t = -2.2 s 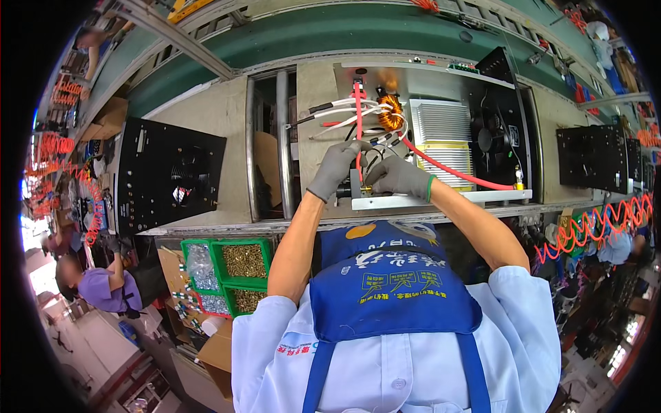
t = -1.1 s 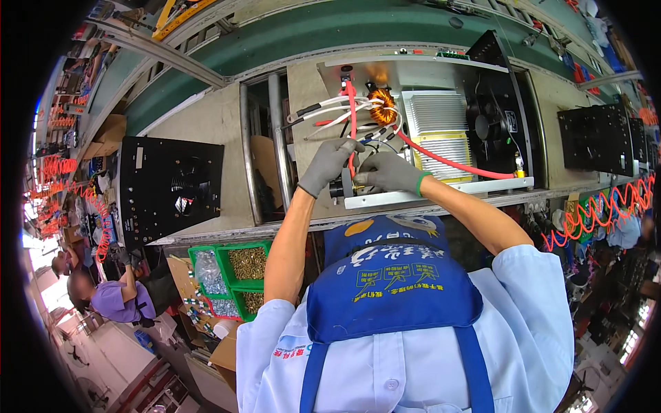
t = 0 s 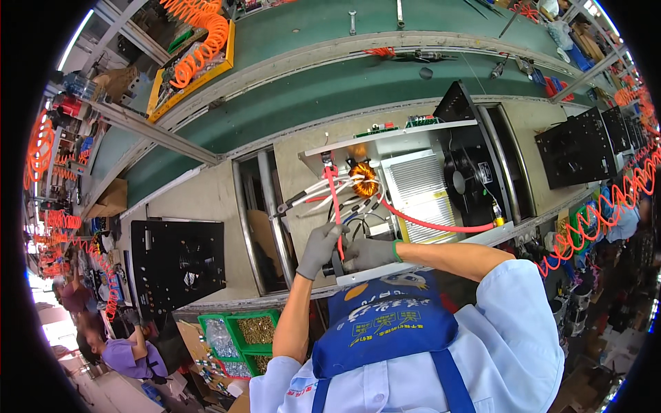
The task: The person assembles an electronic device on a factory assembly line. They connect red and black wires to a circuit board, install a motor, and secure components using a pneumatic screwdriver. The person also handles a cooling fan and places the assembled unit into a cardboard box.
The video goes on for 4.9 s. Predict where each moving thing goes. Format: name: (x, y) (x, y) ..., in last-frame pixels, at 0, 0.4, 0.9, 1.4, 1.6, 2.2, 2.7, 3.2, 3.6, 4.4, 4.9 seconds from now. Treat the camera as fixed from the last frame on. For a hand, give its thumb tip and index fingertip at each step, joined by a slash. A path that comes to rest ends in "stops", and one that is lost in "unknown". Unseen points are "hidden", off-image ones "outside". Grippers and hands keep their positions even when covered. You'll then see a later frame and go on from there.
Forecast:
silver wrench: (400, 13) (406, 39) (416, 92) (423, 182) (374, 272) (358, 286) (348, 244) (348, 217) (353, 226) (347, 239) (338, 228)
left hand: (339, 228)/(346, 233) (342, 230)/(347, 242) (331, 227)/(340, 239) (334, 220)/(344, 230) (334, 217)/(344, 225) (334, 216)/(343, 224) (333, 216)/(343, 224) (334, 222)/(342, 231) (334, 221)/(343, 229) (345, 246)/(346, 244) (348, 246)/(348, 246)
right hand: (348, 267)/(356, 267) (375, 97)/(374, 86) (398, 28)/(402, 26) (428, 157)/(417, 178) (378, 267)/(380, 271) (361, 279)/(365, 284) (348, 229)/(350, 243) (344, 181)/(342, 195) (350, 181)/(347, 192) (348, 191)/(341, 205) (349, 184)/(347, 199)

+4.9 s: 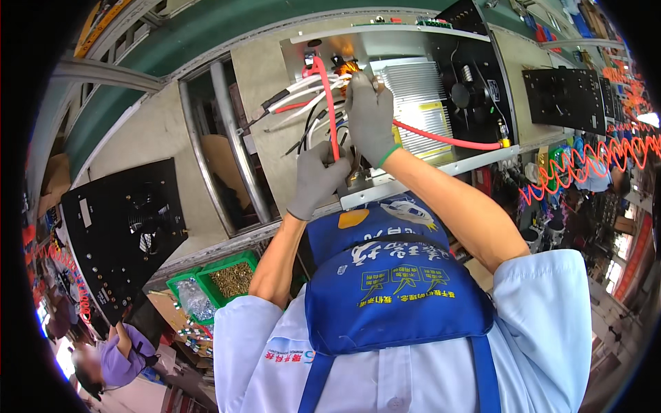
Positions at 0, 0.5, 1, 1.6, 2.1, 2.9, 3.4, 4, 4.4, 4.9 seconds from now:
silver wrench: (364, 132) (357, 128) outside outside hidden hidden hidden outside stops
long red hose with yellow end: (442, 138) (442, 138) (442, 138) (442, 138) (422, 133) (376, 171) (388, 178) (413, 187) (465, 204) (489, 190)
left hand: (347, 161)/(344, 160) (342, 168)/(338, 164) (330, 145)/(335, 157) (330, 146)/(329, 159) (340, 143)/(327, 144) (198, 290)/(195, 288) (189, 280)/(190, 282) (190, 295)/(190, 295) (326, 191)/(308, 167) (340, 176)/(338, 160)
right hand: (356, 78)/(352, 98) (341, 86)/(346, 89) outside outside (401, 133)/(404, 114) (382, 153)/(391, 148) (379, 157)/(389, 153) (370, 165)/(378, 161) (377, 171)/(371, 165) (382, 182)/(375, 177)

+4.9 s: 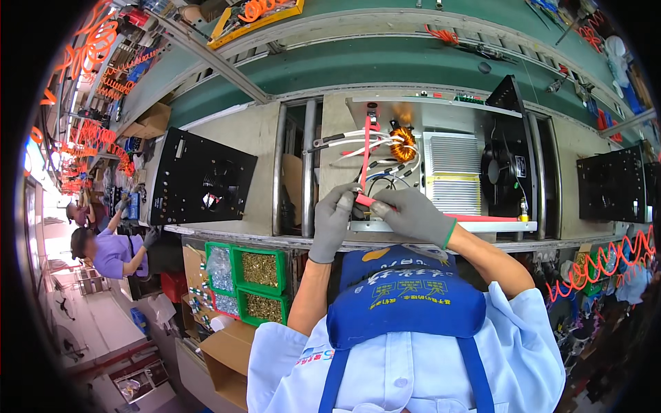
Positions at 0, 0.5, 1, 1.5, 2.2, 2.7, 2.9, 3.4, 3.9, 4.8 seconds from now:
long red hose with yellow end: (442, 216) (454, 217) (450, 217) (450, 217) (445, 216) (443, 206) (446, 201) (443, 218) (457, 212) (440, 208)
left hand: (352, 194)/(358, 187) (346, 190)/(358, 186) (353, 189)/(358, 183) (359, 188)/(360, 182) (362, 190)/(367, 183) (341, 185)/(341, 172) (354, 187)/(353, 179) (358, 187)/(361, 188) (360, 185)/(357, 173) (364, 217)/(365, 208)
right hand: (378, 206)/(378, 205) (374, 206)/(376, 204) (372, 201)/(375, 200) (374, 199)/(380, 202) (377, 199)/(380, 197) (375, 199)/(384, 201) (381, 213)/(391, 211) (379, 220)/(382, 226) (376, 216)/(381, 221) (508, 257)/(511, 255)

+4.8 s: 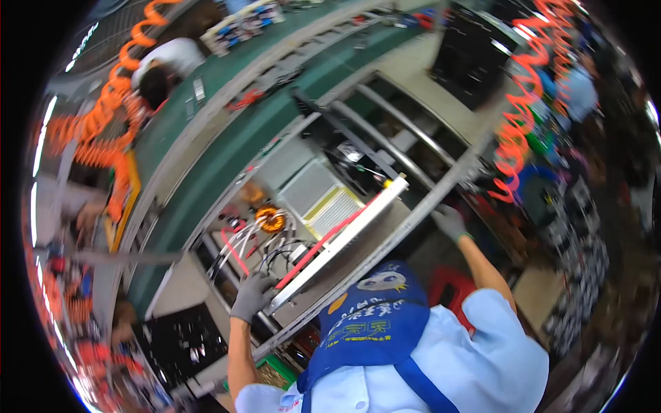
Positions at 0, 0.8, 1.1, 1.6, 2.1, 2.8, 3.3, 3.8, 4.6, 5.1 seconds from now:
pneumatic screwdriver: hidden hidden (516, 173) (293, 320) (288, 323) (277, 317) (269, 322) (269, 322) (264, 338) (261, 334)
left hand: (276, 294)/(273, 287) (263, 283)/(254, 267) (240, 273)/(244, 264) (276, 274)/(285, 272) (273, 282)/(290, 284) (278, 287)/(288, 289) (281, 290)/(289, 288) (275, 289)/(283, 287) (285, 292)/(293, 287) (289, 289)/(291, 286)
right hand: (432, 213)/(435, 207) (470, 191)/(473, 185) (519, 171)/(529, 159) (277, 320)/(278, 304) (266, 311)/(268, 299) (259, 304)/(260, 294) (254, 307)/(253, 300) (256, 306)/(252, 299) (252, 316)/(253, 316) (253, 312)/(246, 308)

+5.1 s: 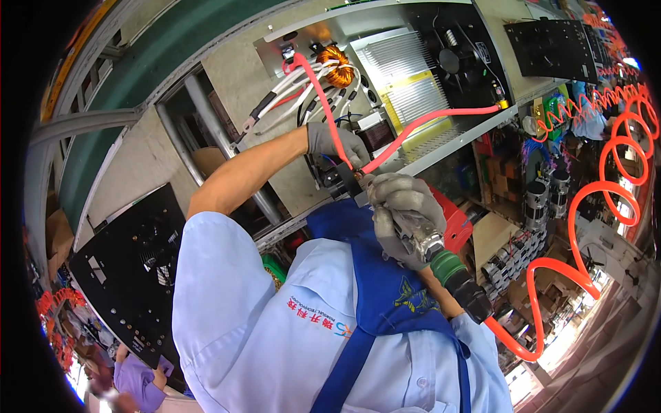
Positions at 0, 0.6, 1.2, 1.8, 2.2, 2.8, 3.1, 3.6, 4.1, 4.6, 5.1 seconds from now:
pneumatic screwdriver: (430, 251) (428, 221) (411, 177) (382, 164) (322, 153) (491, 136) (503, 120) (492, 135) hidden hidden hidden
left hand: (359, 172)/(351, 168) (367, 168)/(363, 173) (368, 166)/(368, 169) (375, 162)/(377, 164) (367, 129)/(370, 131) (247, 137)/(254, 125) (263, 192)/(248, 175) (434, 85)/(433, 60) unknown
right hand: (381, 210)/(389, 204) (374, 187)/(382, 178) (360, 166)/(362, 151) (343, 182)/(348, 156) (331, 181)/(338, 133) (484, 137)/(484, 137) (500, 124)/(502, 123) (492, 135)/(491, 135) (440, 219)/(436, 221) (487, 218)/(484, 217) (514, 236)/(512, 230)

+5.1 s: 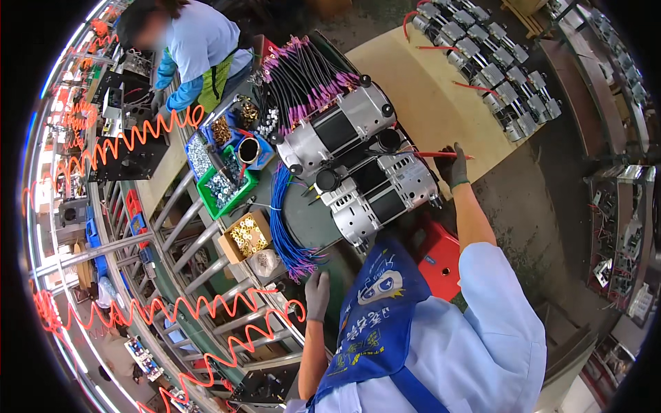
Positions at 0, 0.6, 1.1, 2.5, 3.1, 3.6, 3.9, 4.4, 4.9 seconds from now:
silver twin-cylinder compressor motor: (382, 197) (383, 196) (377, 184) outside outside outside outside outside outside
left hand: (324, 273)/(327, 277) (334, 201)/(348, 205) (341, 186)/(354, 192) outside outside outside outside outside outside/(310, 412)
right hand: (458, 144)/(448, 145) (418, 144)/(410, 148) (402, 131)/(385, 145) outside (261, 403)/(266, 404) (261, 398)/(270, 396) (265, 398)/(271, 398) (270, 392)/(280, 388) (269, 389)/(280, 386)

